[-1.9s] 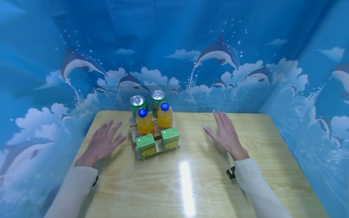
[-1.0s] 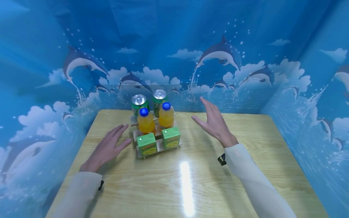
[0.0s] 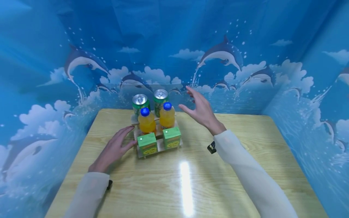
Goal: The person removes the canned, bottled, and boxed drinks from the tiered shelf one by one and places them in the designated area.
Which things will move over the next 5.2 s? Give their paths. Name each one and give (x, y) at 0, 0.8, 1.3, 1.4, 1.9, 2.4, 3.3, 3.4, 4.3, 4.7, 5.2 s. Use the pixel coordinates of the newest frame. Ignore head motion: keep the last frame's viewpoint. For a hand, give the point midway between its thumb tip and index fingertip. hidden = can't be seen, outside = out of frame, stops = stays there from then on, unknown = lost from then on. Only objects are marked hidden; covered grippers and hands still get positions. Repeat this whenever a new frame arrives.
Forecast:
green soda can: (161, 99) (161, 99) (161, 99) (161, 99) (161, 99) (161, 99) (161, 99) (161, 99) (162, 100) (166, 95) (178, 96)
right hand: (182, 96) (175, 93) (171, 93) (171, 93) (168, 93) (164, 93) (158, 94) (158, 94) (159, 96) (164, 91) (176, 90)

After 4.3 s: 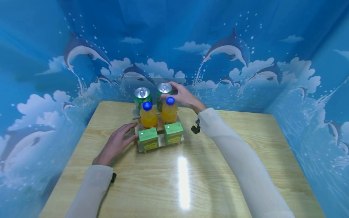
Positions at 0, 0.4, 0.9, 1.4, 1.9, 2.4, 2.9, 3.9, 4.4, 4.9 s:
green soda can: (165, 94) (170, 90) (181, 91) (195, 94) (206, 101) (210, 107) (214, 111) (216, 119) (216, 119) (209, 121)
right hand: (162, 91) (168, 86) (180, 85) (194, 87) (204, 93) (210, 100) (214, 104) (215, 112) (215, 112) (214, 109)

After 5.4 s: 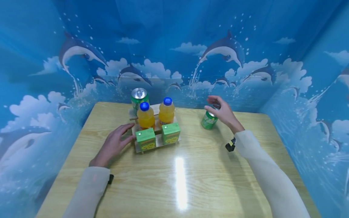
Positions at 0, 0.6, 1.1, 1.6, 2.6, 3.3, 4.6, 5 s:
right hand: (206, 101) (196, 94) (187, 90) (179, 82) (162, 79) (150, 82) (137, 90) (134, 93)

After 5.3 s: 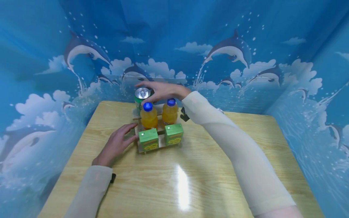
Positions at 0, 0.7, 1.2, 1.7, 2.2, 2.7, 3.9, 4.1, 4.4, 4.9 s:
green soda can: (143, 99) (143, 98) (146, 93) (152, 88) (164, 85) (177, 85) (201, 89) (205, 89) (212, 91) (221, 95)
right hand: (137, 95) (138, 97) (140, 91) (147, 84) (160, 81) (173, 79) (199, 82) (204, 83) (211, 85) (220, 88)

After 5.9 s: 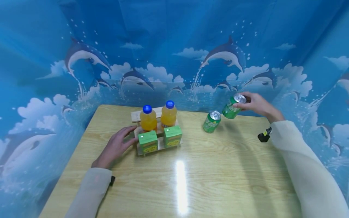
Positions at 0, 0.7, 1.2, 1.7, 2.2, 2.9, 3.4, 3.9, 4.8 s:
green soda can: (234, 107) (235, 116) (233, 120) stops
right hand: (234, 100) (236, 110) (234, 114) (232, 117) (232, 117) (233, 111) (226, 104) (215, 103) (192, 105)

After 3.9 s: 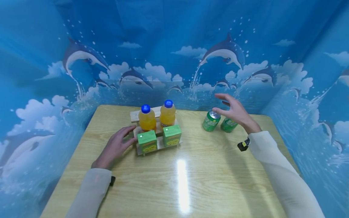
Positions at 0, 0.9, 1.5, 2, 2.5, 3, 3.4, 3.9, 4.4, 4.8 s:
orange drink bottle with blue cap: (167, 114) (167, 114) (167, 114) (167, 114) (167, 114) (168, 114) (168, 114) (172, 112) (180, 111) (188, 111)
right hand: (214, 102) (190, 104) (176, 107) (168, 110) (165, 112) (164, 114) (164, 114) (169, 111) (178, 109) (185, 109)

